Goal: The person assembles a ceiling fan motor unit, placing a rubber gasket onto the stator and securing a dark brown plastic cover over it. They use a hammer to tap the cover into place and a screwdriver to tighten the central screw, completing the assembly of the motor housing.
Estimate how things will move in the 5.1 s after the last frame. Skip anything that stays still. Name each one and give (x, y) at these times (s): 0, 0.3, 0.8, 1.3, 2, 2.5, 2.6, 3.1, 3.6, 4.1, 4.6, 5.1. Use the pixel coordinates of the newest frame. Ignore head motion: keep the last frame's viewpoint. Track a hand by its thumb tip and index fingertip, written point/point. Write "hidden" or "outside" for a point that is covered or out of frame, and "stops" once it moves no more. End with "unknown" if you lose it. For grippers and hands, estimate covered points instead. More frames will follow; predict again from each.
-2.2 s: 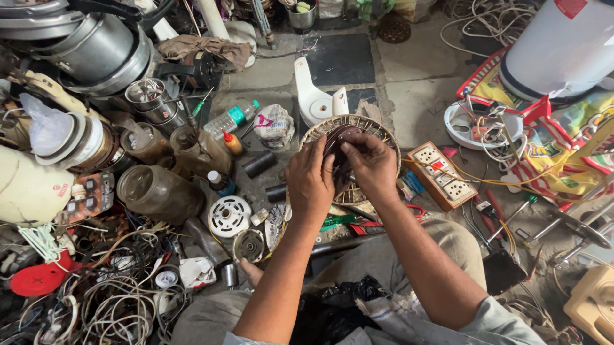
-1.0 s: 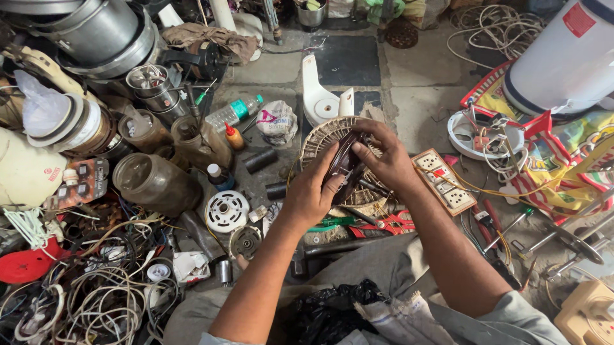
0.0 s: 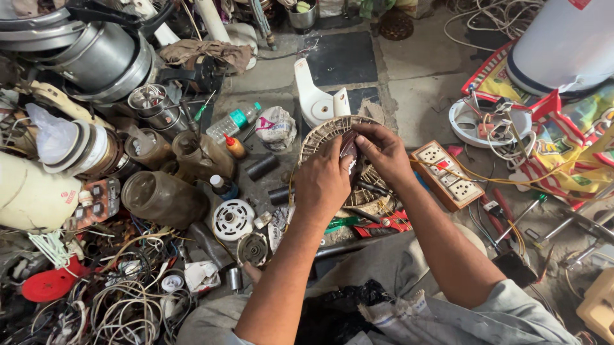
dark brown fan motor housing: (347, 161) (350, 157) (348, 160) (346, 165) (344, 162) (342, 163) (342, 164) (341, 167) (341, 165) (343, 165) (341, 176) (333, 180)
left hand: (350, 157)/(338, 137) (345, 156)/(338, 134) (341, 165)/(336, 139) (335, 165)/(328, 146) (339, 165)/(330, 144) (337, 164)/(330, 144) (335, 166)/(331, 145) (339, 167)/(333, 145) (338, 166)/(332, 145) (343, 168)/(336, 146) (341, 166)/(332, 140) (306, 158)/(304, 146)
right hand: (360, 140)/(357, 128) (359, 141)/(362, 135) (358, 145)/(363, 140) (353, 148)/(356, 140) (351, 145)/(356, 140) (352, 147)/(356, 141) (351, 148)/(353, 142) (352, 142)/(358, 142) (353, 145)/(360, 146) (356, 146)/(362, 148) (371, 139)/(370, 138) (372, 147)/(376, 160)

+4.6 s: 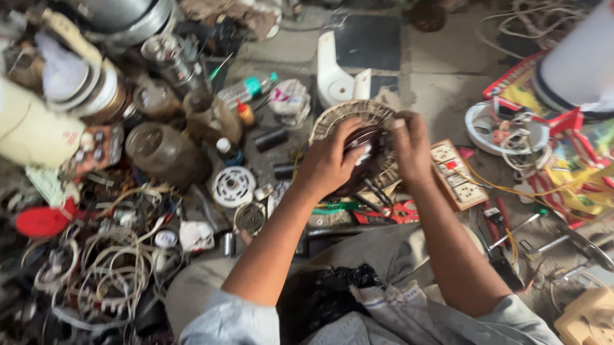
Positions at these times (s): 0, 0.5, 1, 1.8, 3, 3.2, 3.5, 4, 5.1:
dark brown fan motor housing: (365, 156) (350, 162) (355, 144) (355, 144) (353, 150) (353, 151) (354, 149) (354, 149) (362, 150)
short black pipe piece: (271, 139) (271, 139) (271, 139) (271, 139) (271, 139) (271, 139) (271, 139) (271, 139) (273, 126)
left hand: (365, 147)/(359, 119) (325, 136)/(324, 124) (246, 169)/(249, 170) (328, 196)/(325, 192) (357, 197)/(313, 149) (357, 197)/(312, 150) (356, 197)/(313, 150) (350, 189)/(313, 150) (269, 137)/(259, 131)
right hand: (396, 124)/(394, 124) (391, 135)/(392, 149) (426, 140)/(423, 140) (334, 206)/(333, 191) (364, 190)/(368, 185) (370, 185)/(373, 181) (364, 185)/(368, 183) (365, 184)/(372, 182) (373, 189)/(381, 187)

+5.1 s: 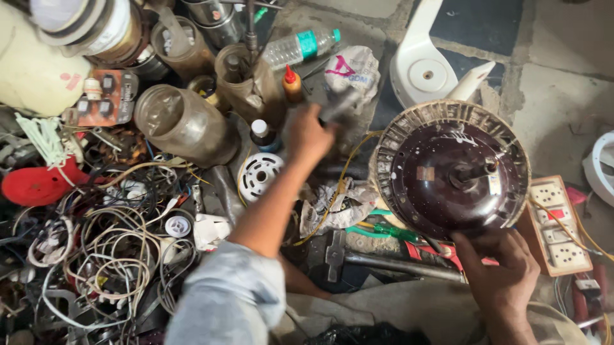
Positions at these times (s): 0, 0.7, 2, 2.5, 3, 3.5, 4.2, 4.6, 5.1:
short black pipe piece: (336, 108) (374, 146) stops
left hand: (333, 126)/(321, 115) (305, 125)/(302, 117) (284, 157)/(285, 156) (309, 174)/(311, 173) (423, 322)/(426, 310) (412, 273)/(417, 267) (403, 275)/(408, 271) (398, 276)/(407, 270) (405, 169)/(393, 149)
right hand: (463, 239)/(476, 240) (465, 234)/(475, 236) (463, 236)/(471, 235) (461, 242)/(472, 239) (430, 299)/(420, 293) (425, 296)/(424, 290) (417, 289)/(414, 281) (409, 286)/(415, 274) (480, 233)/(486, 225)

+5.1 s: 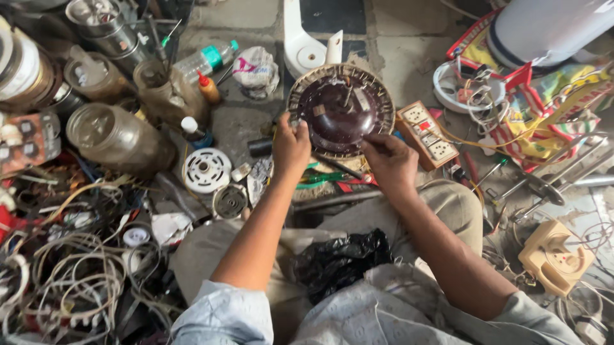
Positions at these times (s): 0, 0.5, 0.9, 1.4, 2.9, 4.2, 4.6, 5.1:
dark brown fan motor housing: (340, 114) (341, 116) (339, 110) (341, 115) (345, 112) (347, 112) (333, 120) (325, 120)
left hand: (303, 124)/(290, 113) (307, 127)/(299, 111) (307, 125)/(310, 124) (314, 128)/(315, 130) (314, 128)/(314, 124) (316, 127)/(312, 123) (352, 115)/(304, 86) (326, 97)/(296, 78)
right hand: (365, 146)/(368, 140) (381, 124)/(382, 117) (303, 105)/(305, 99) (304, 109)/(305, 103) (300, 104)/(311, 97) (305, 108)/(309, 101) (409, 145)/(407, 146) (340, 197)/(336, 193)

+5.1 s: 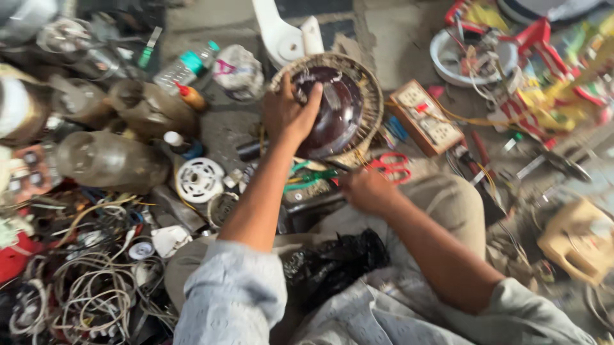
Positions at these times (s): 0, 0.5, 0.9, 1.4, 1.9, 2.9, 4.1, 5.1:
dark brown fan motor housing: (321, 112) (208, 164) (201, 147) (221, 156) (232, 152) (310, 117) (322, 106) (324, 102)
hammer with metal handle: (317, 205) (300, 209) (275, 172) (217, 155) (237, 166) (318, 209) (327, 207) (327, 207)
left hand: (319, 87)/(287, 69) (178, 157)/(202, 135) (181, 153)/(204, 130) (199, 150)/(226, 130) (204, 148)/(232, 130) (324, 111)/(285, 85) (331, 76)/(309, 72) (318, 84)/(302, 87)
right hand: (346, 190)/(343, 185) (302, 217)/(299, 200) (306, 179)/(299, 158) (263, 169)/(264, 149) (273, 182)/(266, 160) (325, 221)/(314, 202) (327, 199)/(330, 191) (496, 161)/(501, 165)

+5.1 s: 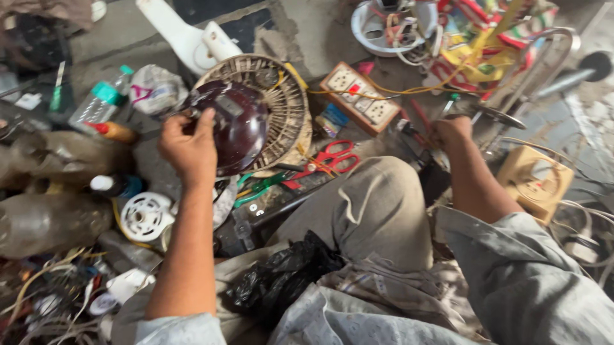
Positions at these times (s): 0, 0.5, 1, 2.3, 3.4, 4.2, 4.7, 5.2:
dark brown fan motor housing: (223, 127) (221, 127) (220, 137) (233, 129) stops
green-handled screwdriver: (267, 182) (267, 182) (267, 182) (246, 51) (235, 51) (233, 51) (232, 51) (247, 51)
left hand: (209, 111)/(194, 119) (200, 120)/(199, 107) (206, 132)/(203, 117) (243, 120)/(196, 98) stops
right hand: (431, 126)/(436, 129) (437, 115)/(438, 116) (297, 203)/(283, 196) (236, 51)/outside (217, 49)/(190, 15) (210, 45)/(198, 14) (210, 43)/(213, 29) (222, 36)/(236, 17)

